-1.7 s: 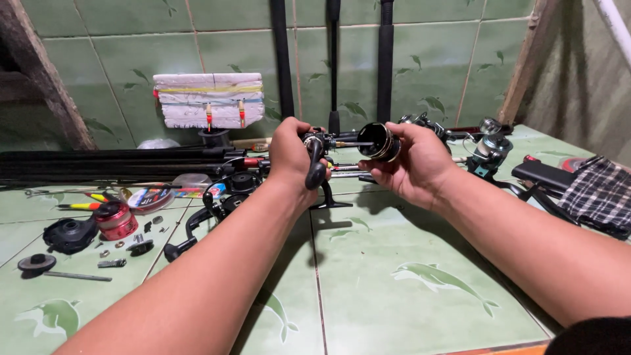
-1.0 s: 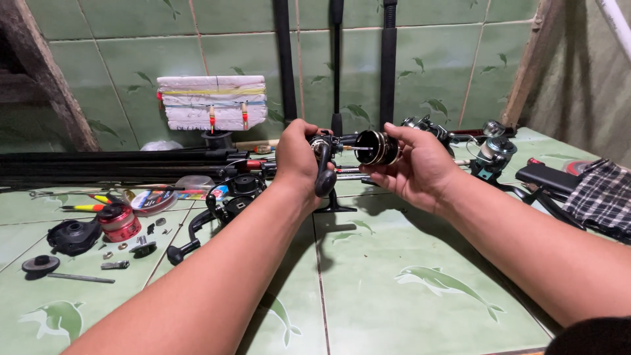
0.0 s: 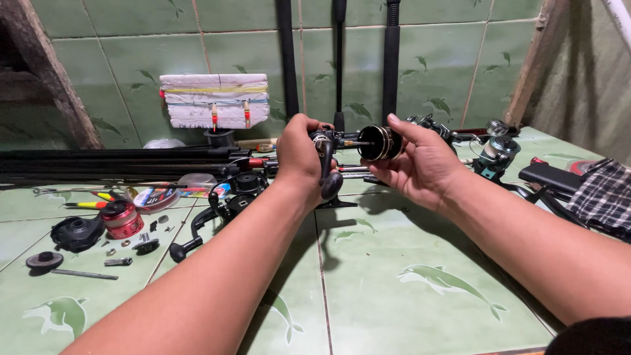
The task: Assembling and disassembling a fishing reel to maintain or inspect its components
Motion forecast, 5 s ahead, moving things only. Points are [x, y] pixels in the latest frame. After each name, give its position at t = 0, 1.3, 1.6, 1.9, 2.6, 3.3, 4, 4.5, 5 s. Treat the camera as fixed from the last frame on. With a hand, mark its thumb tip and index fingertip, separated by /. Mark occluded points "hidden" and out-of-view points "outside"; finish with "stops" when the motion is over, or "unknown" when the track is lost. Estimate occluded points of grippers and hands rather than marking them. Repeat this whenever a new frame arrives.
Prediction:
black spinning reel body with crank handle: [323, 146] [332, 150] [343, 154] [324, 144] [313, 144] [323, 152] [361, 130] [366, 134] [368, 153]
black and gold reel spool: [380, 143] [362, 151] [373, 161] [363, 142] [346, 138] [354, 136] [378, 107] [376, 104] [362, 122]
left hand: [315, 120]/[332, 128] [328, 122]/[342, 126] [345, 125]/[356, 131] [312, 120]/[333, 119] [298, 125]/[322, 124] [308, 134]/[329, 141] [318, 124]/[292, 106] [362, 155]/[356, 149] [325, 171]/[322, 167]
right hand: [395, 117]/[383, 135] [387, 124]/[373, 138] [389, 118]/[359, 162] [421, 108]/[381, 136] [378, 134]/[366, 127] [395, 109]/[374, 154] [395, 126]/[393, 117] [400, 133]/[394, 126] [400, 140]/[392, 134]

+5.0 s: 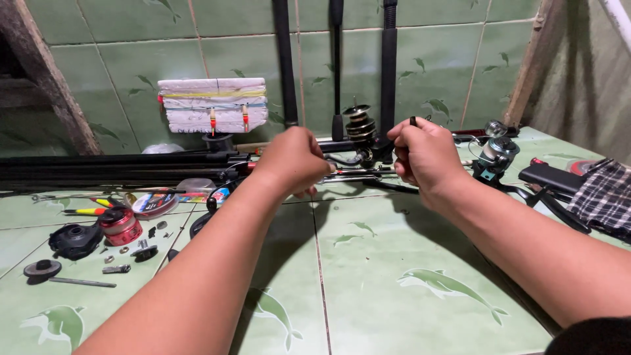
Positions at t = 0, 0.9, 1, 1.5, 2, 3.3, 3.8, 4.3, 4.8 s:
black spinning reel body with crank handle: [367, 154] [365, 154] [366, 152] [368, 152] [340, 166] [320, 191] [312, 204] [316, 212] [318, 209]
black and gold reel spool: [360, 123] [365, 125] [369, 124] [370, 122] [336, 133] [396, 182] [384, 187] stops
left hand: [324, 172]/[321, 168] [327, 174]/[327, 172] [353, 188]/[352, 184] [340, 176]/[338, 181] [366, 163]/[356, 155] [339, 191]/[333, 185] [332, 203]/[329, 201] [337, 215]/[334, 214] [339, 211]/[335, 212]
right hand: [399, 140]/[391, 134] [405, 136]/[399, 130] [406, 135]/[400, 131] [411, 135]/[406, 129] [381, 135]/[374, 125] [376, 167]/[376, 154] [382, 178]/[378, 172] [406, 190]/[405, 193] [404, 216]/[408, 210]

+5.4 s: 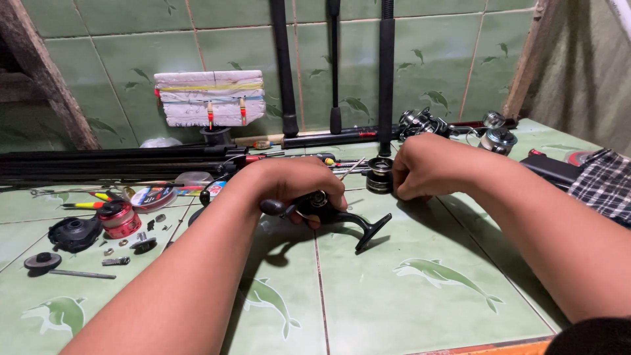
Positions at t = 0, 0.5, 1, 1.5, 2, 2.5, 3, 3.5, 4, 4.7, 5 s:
small metal washer: [400, 200] [396, 193] [393, 189] [375, 156] [366, 153] [364, 156] [358, 160] [357, 157] hidden hidden hidden
left hand: [339, 202]/[333, 204] [341, 206]/[334, 206] [338, 204]/[331, 204] [340, 205]/[332, 203] [338, 204]/[331, 204] [340, 205]/[333, 205] [337, 203]/[331, 205] [328, 205]/[326, 209] [320, 205]/[329, 203] [315, 200]/[327, 200] [317, 198]/[325, 201]
right hand: [404, 195]/[403, 194] [407, 195]/[403, 191] [402, 192]/[399, 191] [381, 151]/[378, 142] [373, 150]/[370, 139] [372, 156]/[363, 147] [370, 156]/[359, 149] [366, 158]/[361, 152] [365, 174]/[359, 169] [351, 203]/[344, 197] [355, 202]/[347, 189]

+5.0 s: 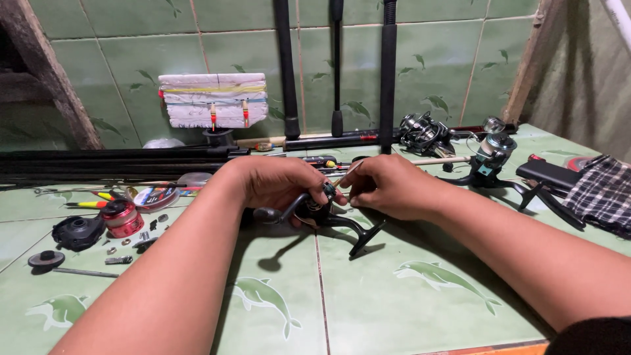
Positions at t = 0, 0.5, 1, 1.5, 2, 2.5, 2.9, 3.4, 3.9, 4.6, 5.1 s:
black spinning reel body with crank handle: [315, 206] [315, 207] [316, 208] [314, 199] [316, 189] [266, 128] [280, 134] [310, 160] [319, 170] [316, 179] [318, 178]
thin dark metal tool: hidden hidden hidden hidden hidden [399, 181] [399, 181] [389, 145] [398, 126] [364, 159] [360, 170]
left hand: [319, 200]/[326, 202] [318, 203]/[329, 202] [318, 201]/[335, 204] [307, 188]/[335, 192] [314, 165]/[338, 178] [254, 104]/[282, 100] [267, 110]/[292, 105] [304, 147]/[316, 140] [323, 154]/[321, 159] [315, 156]/[319, 163] [319, 160]/[322, 167]
right hand: [356, 204]/[348, 191] [359, 201]/[350, 187] [368, 201]/[358, 185] [372, 195]/[359, 183] [362, 171]/[353, 177] [398, 148]/[384, 141] [408, 153]/[391, 148] [395, 156]/[394, 158] [401, 118]/[412, 98] [362, 163]/[363, 158] [370, 171]/[365, 169]

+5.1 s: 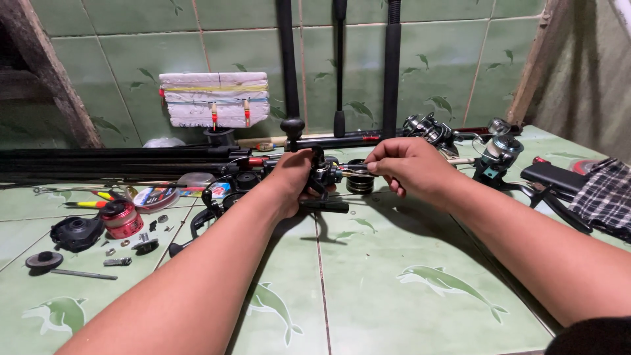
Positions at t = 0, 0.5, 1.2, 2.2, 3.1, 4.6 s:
right hand: [374, 168]/[369, 166] [368, 175]/[365, 162] [364, 174]/[366, 166] [359, 172]/[354, 173] [359, 171]/[356, 176] [358, 174]/[345, 175]

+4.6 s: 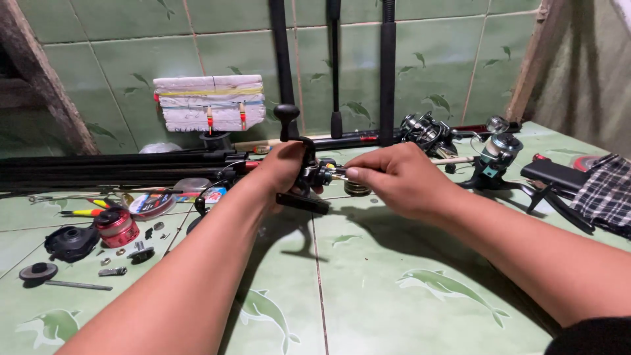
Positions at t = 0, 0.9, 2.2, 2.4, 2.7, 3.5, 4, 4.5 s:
thin dark metal tool: [352, 171] [380, 192] [368, 190] stops
right hand: [355, 174]/[342, 175] [393, 192]/[389, 189] [380, 198]/[376, 190] [383, 199]/[372, 183] [384, 201]/[365, 179] [390, 200]/[368, 182] [396, 191]/[377, 180] [387, 201]/[383, 197]

